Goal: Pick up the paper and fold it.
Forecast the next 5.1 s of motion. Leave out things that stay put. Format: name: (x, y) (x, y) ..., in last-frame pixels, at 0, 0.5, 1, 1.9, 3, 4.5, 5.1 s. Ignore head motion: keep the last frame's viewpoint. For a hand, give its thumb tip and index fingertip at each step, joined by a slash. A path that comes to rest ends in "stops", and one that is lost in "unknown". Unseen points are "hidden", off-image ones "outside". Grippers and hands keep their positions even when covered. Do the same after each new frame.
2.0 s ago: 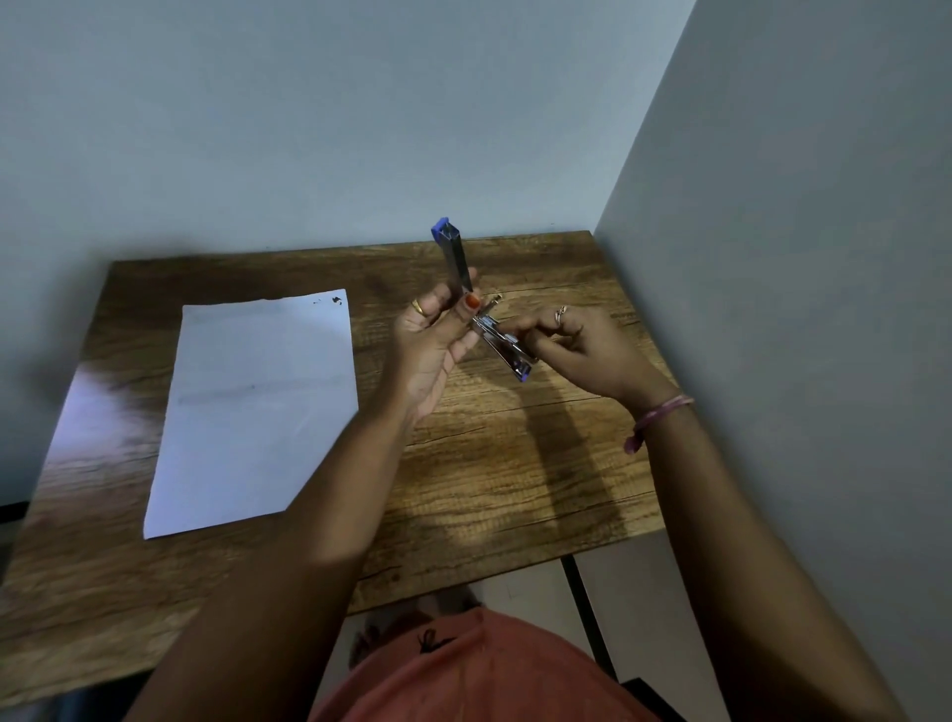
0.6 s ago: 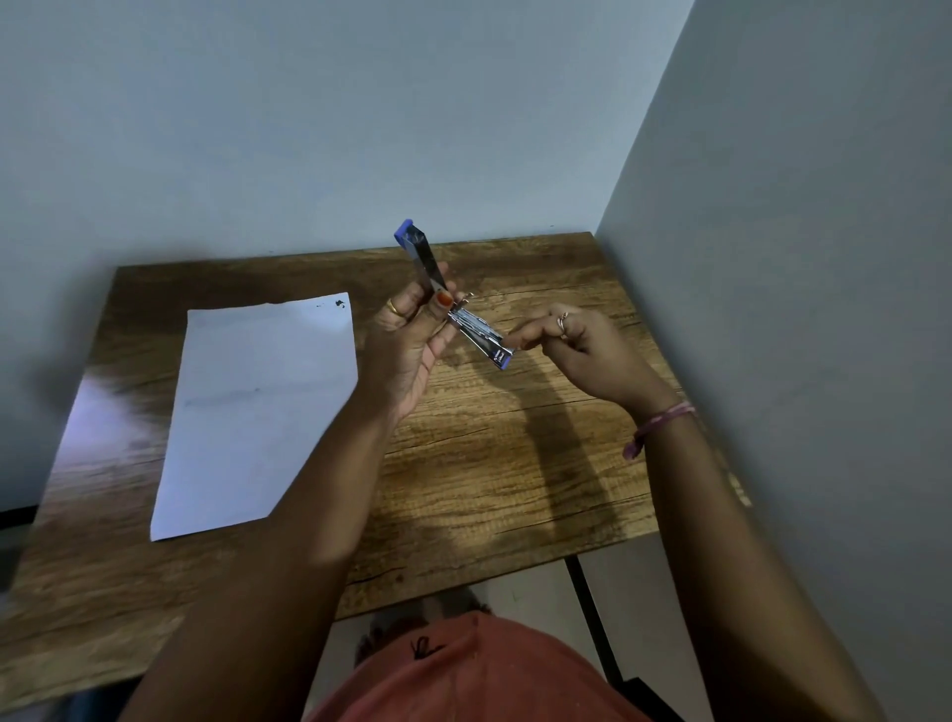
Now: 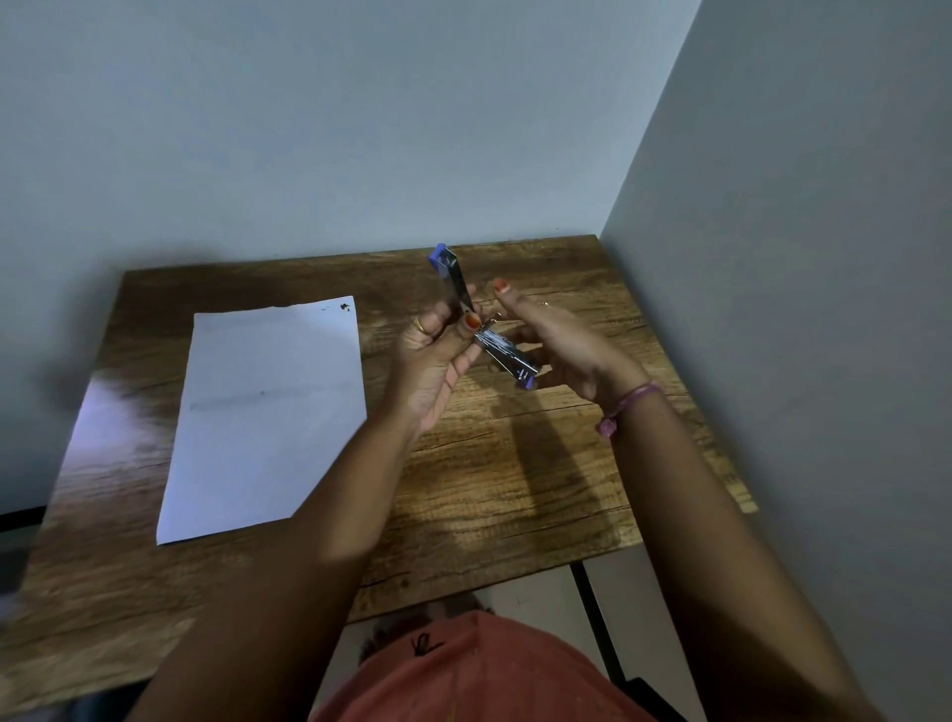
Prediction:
blue and silver stapler: (479, 326) (480, 332) (471, 334) (463, 337) (515, 364) (495, 349) (495, 349)
left hand: (476, 323)/(477, 293) (475, 330)/(476, 301) (465, 329)/(467, 301) (454, 329)/(447, 307) (513, 391)/(526, 391) (502, 377)/(512, 378) (412, 383)/(415, 376)
right hand: (495, 285)/(479, 317) (488, 318)/(479, 338) (500, 354)/(488, 335) (524, 387)/(510, 350) (539, 331)/(489, 345) (493, 352)/(494, 362) (483, 355)/(500, 366)

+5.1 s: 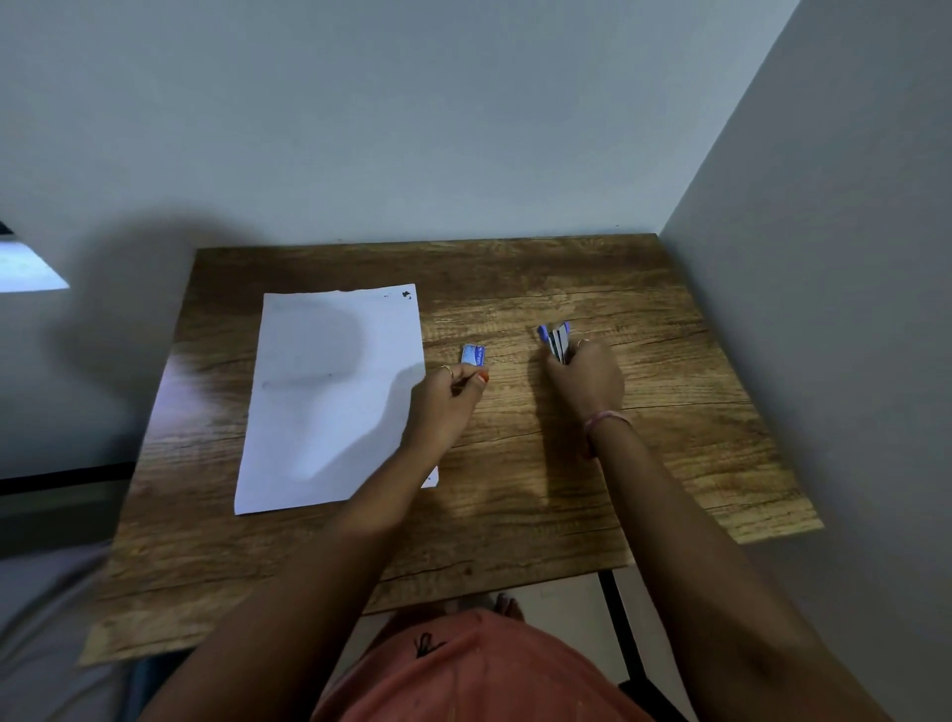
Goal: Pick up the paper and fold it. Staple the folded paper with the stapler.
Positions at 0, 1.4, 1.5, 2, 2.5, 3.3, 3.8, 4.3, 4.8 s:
white paper sheets: (336, 392) (337, 393) (337, 396) (315, 405) (269, 243) (332, 414) (320, 371) (325, 375) (329, 377)
left hand: (479, 375)/(480, 367) (293, 391)/(258, 380) (293, 390)/(260, 385) (272, 371)/(269, 379) (220, 287)/(207, 269) (265, 483)/(276, 450) (271, 403)/(258, 413) (276, 400)/(248, 410) (280, 405)/(250, 421)
right hand: (546, 350)/(561, 363) (396, 374)/(418, 354) (400, 381)/(415, 366) (393, 389)/(398, 382) (384, 247)/(392, 259) (423, 424)/(409, 407) (411, 384)/(420, 389) (413, 387)/(417, 387) (422, 378)/(425, 380)

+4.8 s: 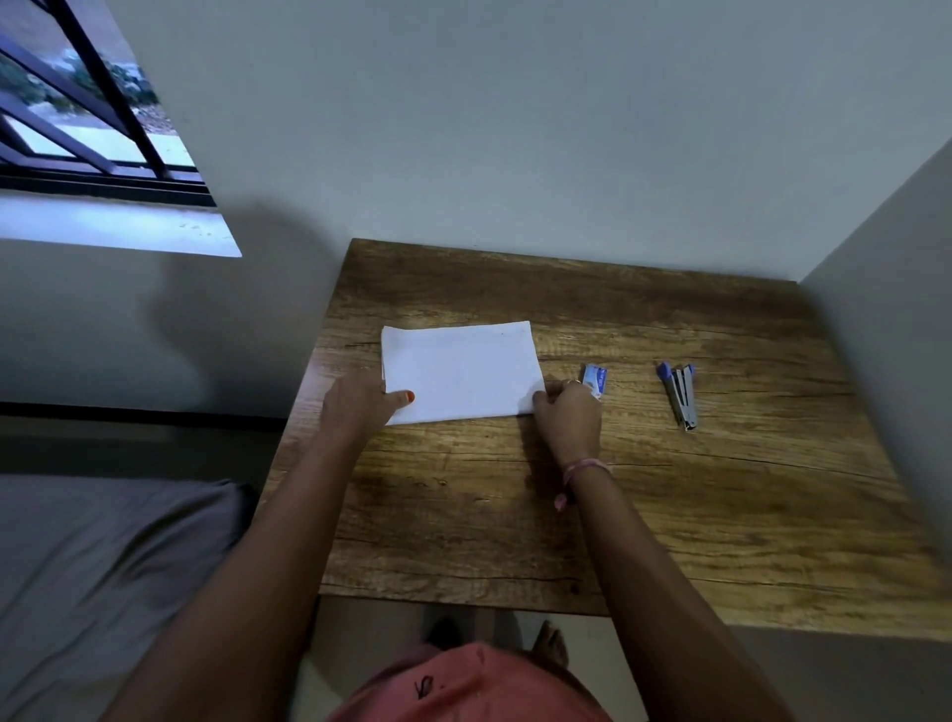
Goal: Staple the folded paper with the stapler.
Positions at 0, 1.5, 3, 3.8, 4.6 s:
left hand: (410, 390)/(382, 399) (422, 414)/(381, 394) (422, 415)/(442, 406) (424, 444)/(439, 408) (417, 454)/(431, 408)
right hand: (544, 389)/(543, 391) (556, 394)/(549, 380) (453, 418)/(539, 386) (426, 454)/(522, 380) (522, 397)/(559, 387)

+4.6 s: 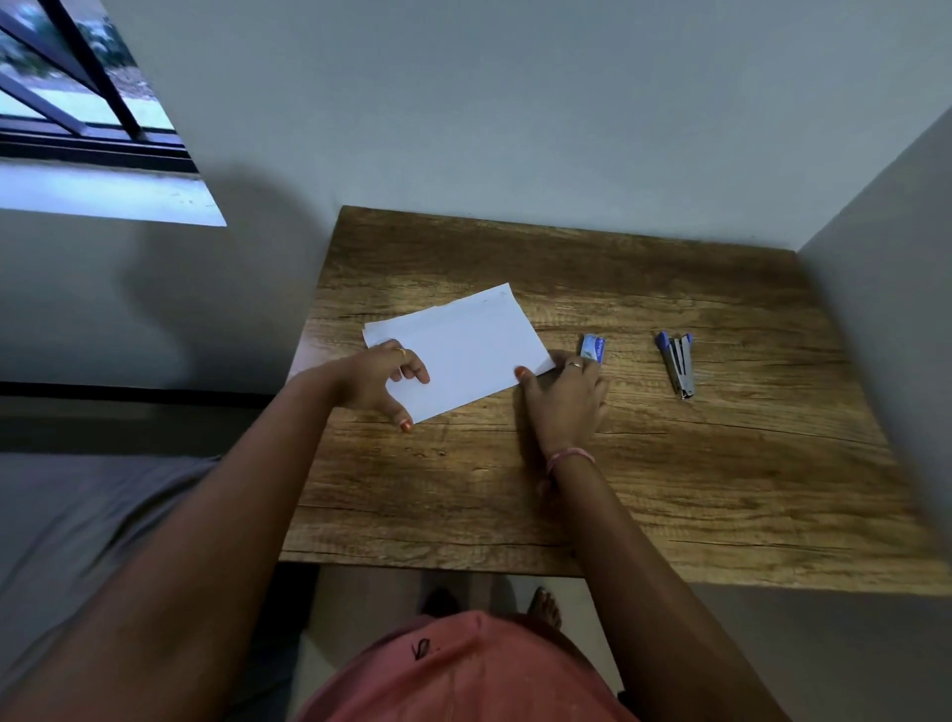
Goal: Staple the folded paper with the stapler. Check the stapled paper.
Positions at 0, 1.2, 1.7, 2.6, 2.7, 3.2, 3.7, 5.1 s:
blue and silver stapler: (678, 363) (678, 363) (678, 363) (678, 363) (681, 356) (691, 331) (697, 352) (720, 328)
white paper sheets: (458, 350) (456, 348) (497, 295) (572, 216) (583, 210) (634, 193) (677, 189) (760, 225)
left hand: (415, 425)/(428, 379) (418, 420)/(424, 378) (425, 370)/(424, 346) (524, 284)/(525, 246) (534, 278)/(535, 241) (584, 273)/(581, 235) (625, 272)/(624, 230) (699, 261)/(713, 192)
right hand: (520, 367)/(557, 358) (530, 355)/(551, 342) (571, 319)/(586, 322) (692, 343)/(704, 342) (661, 361)/(684, 353) (690, 334)/(676, 329) (695, 339)/(667, 335) (725, 293)/(704, 296)

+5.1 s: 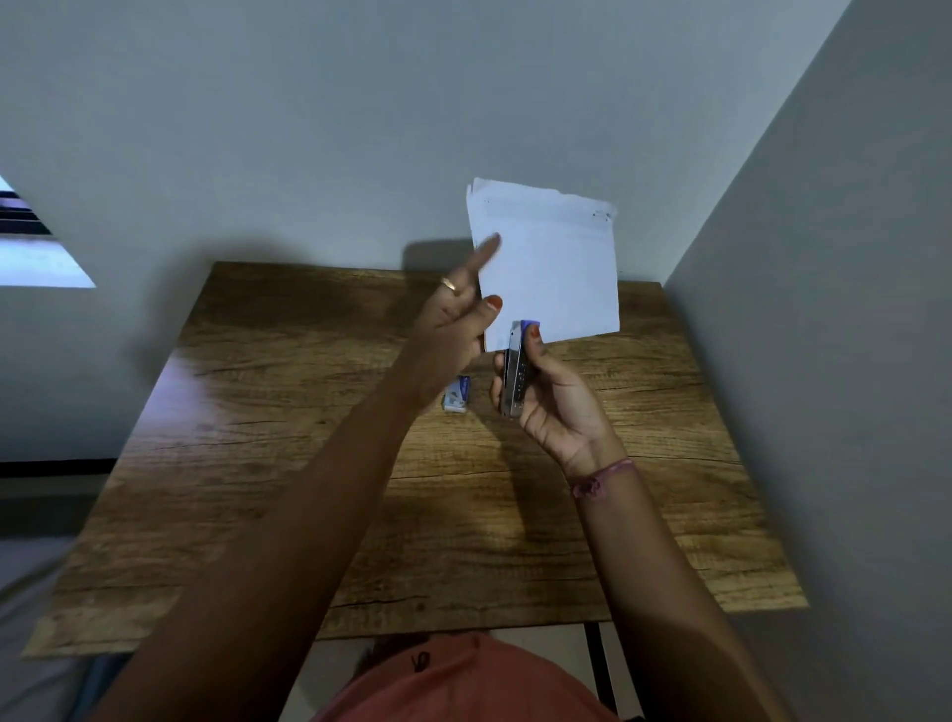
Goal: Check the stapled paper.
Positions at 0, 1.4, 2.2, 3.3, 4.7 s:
blue and silver stapler: (518, 366) (505, 361) (525, 356) (517, 353) (535, 405)
white paper sheets: (544, 268) (495, 268) (541, 252) (539, 255) (496, 285)
left hand: (497, 303)/(499, 240) (485, 286)/(513, 301) (466, 278)/(487, 275) (543, 328)/(536, 339) (437, 326)/(446, 317)
right hand: (526, 332)/(506, 336) (509, 327)/(487, 332) (532, 322)/(503, 325) (511, 329)/(488, 338) (515, 409)/(534, 403)

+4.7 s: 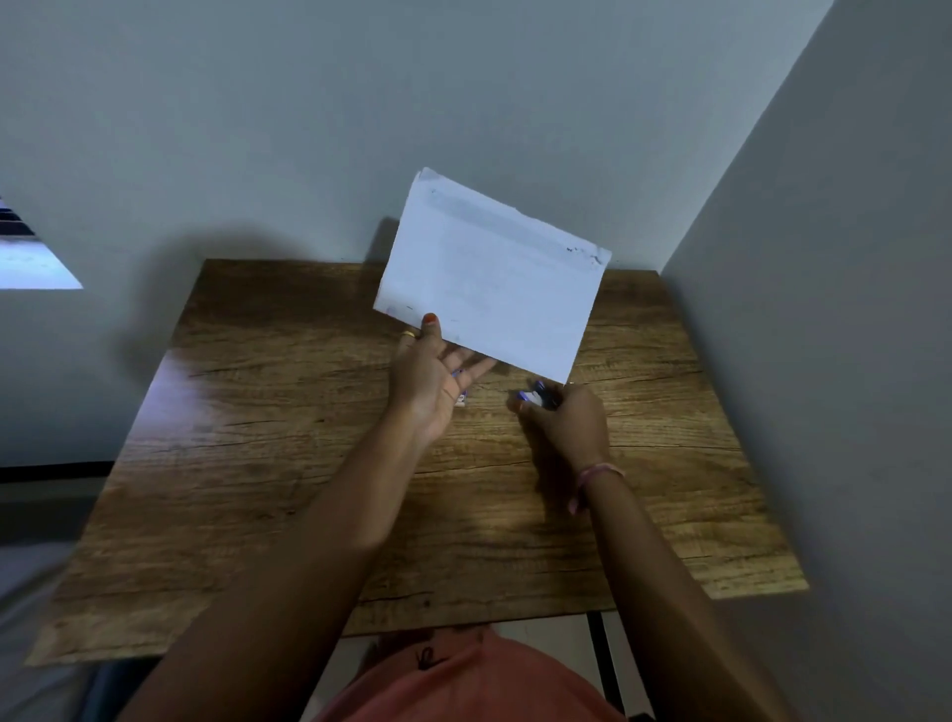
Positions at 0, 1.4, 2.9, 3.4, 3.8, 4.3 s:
white paper sheets: (494, 278) (529, 341) (532, 380) (540, 406) (531, 408) (525, 409)
left hand: (435, 321)/(443, 312) (459, 332)/(466, 326) (494, 328)/(484, 321) (517, 344)/(512, 332) (515, 342)/(507, 333) (521, 317)/(511, 327)
right hand: (515, 403)/(534, 395) (553, 360)/(544, 333) (611, 377)/(580, 328) (534, 338)/(522, 338) (527, 333)/(518, 339) (526, 332)/(516, 336)

